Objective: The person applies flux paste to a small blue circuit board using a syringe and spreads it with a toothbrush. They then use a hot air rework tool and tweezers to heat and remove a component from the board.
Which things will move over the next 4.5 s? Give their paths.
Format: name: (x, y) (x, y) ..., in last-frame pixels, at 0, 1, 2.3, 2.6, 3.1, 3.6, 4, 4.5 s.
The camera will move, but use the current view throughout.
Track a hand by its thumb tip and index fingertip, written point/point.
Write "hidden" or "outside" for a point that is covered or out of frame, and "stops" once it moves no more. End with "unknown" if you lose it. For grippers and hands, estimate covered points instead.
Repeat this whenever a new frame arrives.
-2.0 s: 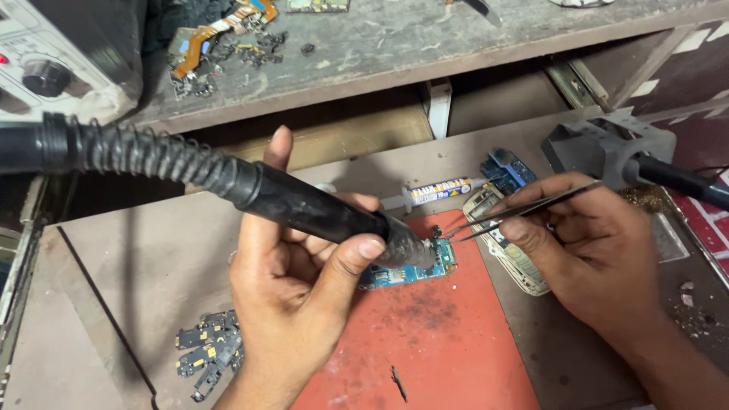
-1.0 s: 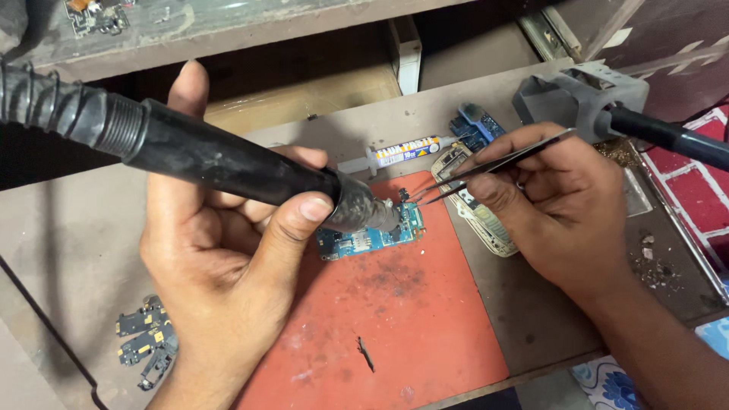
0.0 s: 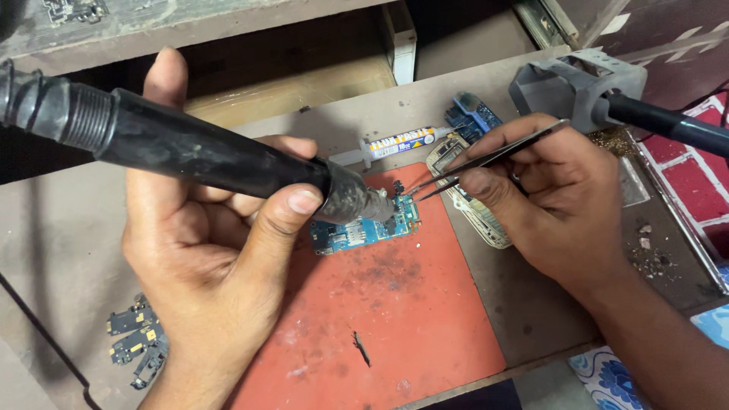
black hot air rework gun: (220, 161) (218, 163) (210, 148) (205, 145) (213, 149) (221, 156) (227, 157) (229, 163)
left hand: (310, 182)/(166, 73) (303, 183)/(167, 82) (300, 166)/(154, 63) (299, 168)/(149, 64) (302, 175)/(158, 73) (312, 179)/(171, 70) (315, 182)/(182, 71) (316, 183)/(183, 70)

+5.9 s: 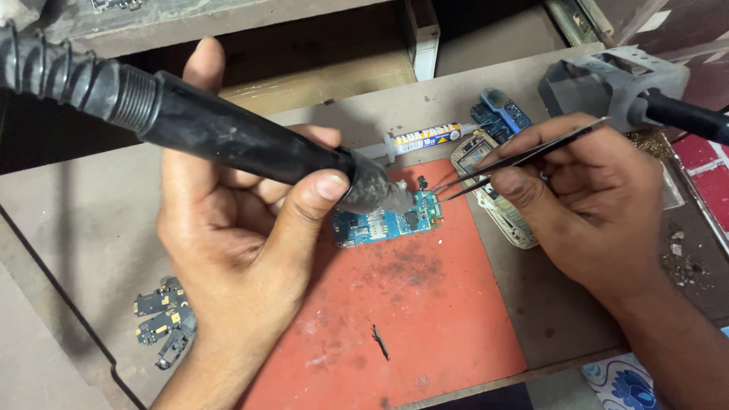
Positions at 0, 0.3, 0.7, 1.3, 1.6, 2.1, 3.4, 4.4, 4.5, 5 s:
black hot air rework gun: (252, 145) (249, 145) (249, 147) (231, 142) (232, 144) (258, 152) (262, 153) stops
metal tweezers: (518, 158) (515, 160) (517, 162) (515, 162) (515, 161) (516, 161) (508, 167) (506, 170) (504, 169) (511, 167)
left hand: (336, 171)/(203, 60) (332, 168)/(201, 62) (332, 166)/(202, 59) (316, 162)/(189, 60) (314, 170)/(193, 70) (333, 175)/(228, 74) (339, 176)/(229, 72) (337, 181)/(234, 78) (337, 181)/(234, 78) (336, 181)/(237, 85)
right hand: (501, 177)/(506, 149) (500, 180)/(505, 150) (500, 181)/(506, 151) (497, 182)/(503, 153) (498, 183)/(503, 153) (499, 182)/(503, 153) (490, 188)/(493, 162) (490, 181)/(494, 164) (491, 180)/(494, 163) (492, 184)/(497, 158)

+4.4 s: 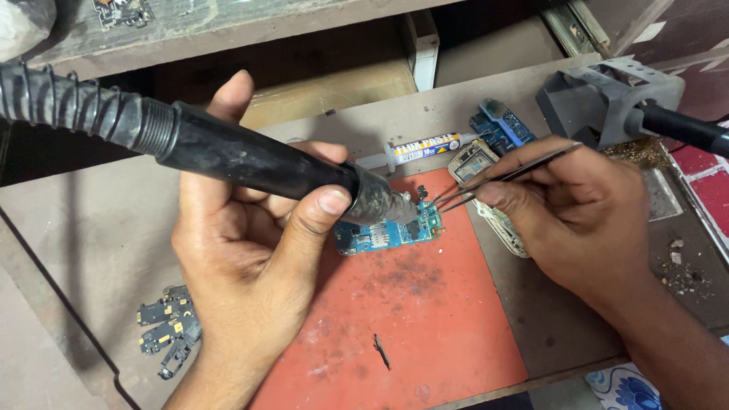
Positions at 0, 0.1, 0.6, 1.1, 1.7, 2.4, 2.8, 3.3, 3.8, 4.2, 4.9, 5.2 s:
left hand: (338, 189)/(236, 88) (338, 189)/(236, 88) (338, 189)/(239, 94) (335, 190)/(231, 87) (338, 192)/(237, 94) (338, 189)/(239, 89) (339, 188)/(238, 86) (340, 190)/(244, 93) (338, 187)/(242, 91) (330, 186)/(244, 100) (329, 187)/(254, 114) (334, 186)/(258, 117)
right hand: (491, 187)/(494, 170) (492, 187)/(495, 170) (493, 190)/(498, 165) (500, 184)/(506, 159) stops

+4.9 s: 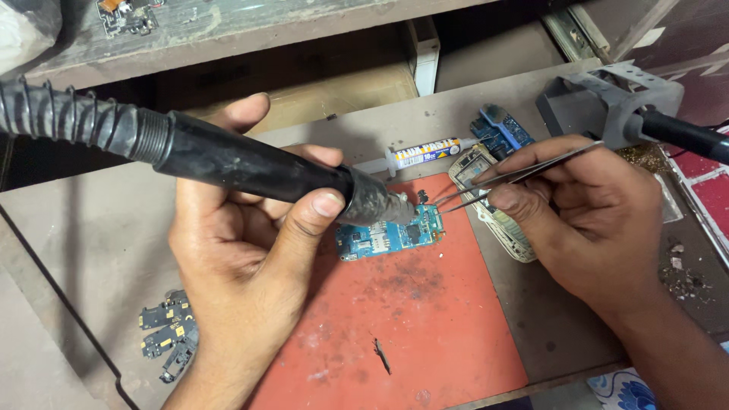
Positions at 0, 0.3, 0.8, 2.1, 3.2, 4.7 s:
black hot air rework gun: (260, 169) (265, 169) (253, 164) (250, 166) (237, 162) (254, 166)
left hand: (331, 192)/(258, 120) (335, 191)/(261, 123) (327, 186)/(251, 112) (330, 187)/(252, 110) (324, 182)/(244, 112) (329, 192)/(257, 118)

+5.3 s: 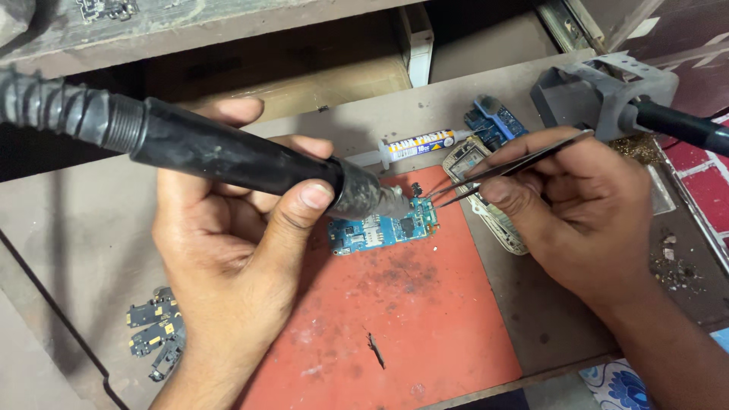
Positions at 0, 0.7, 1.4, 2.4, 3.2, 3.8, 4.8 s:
left hand: (321, 181)/(245, 107) (319, 184)/(245, 114) (321, 184)/(251, 114) (316, 186)/(249, 127) (317, 189)/(254, 132) (316, 189)/(251, 135) (319, 186)/(256, 128)

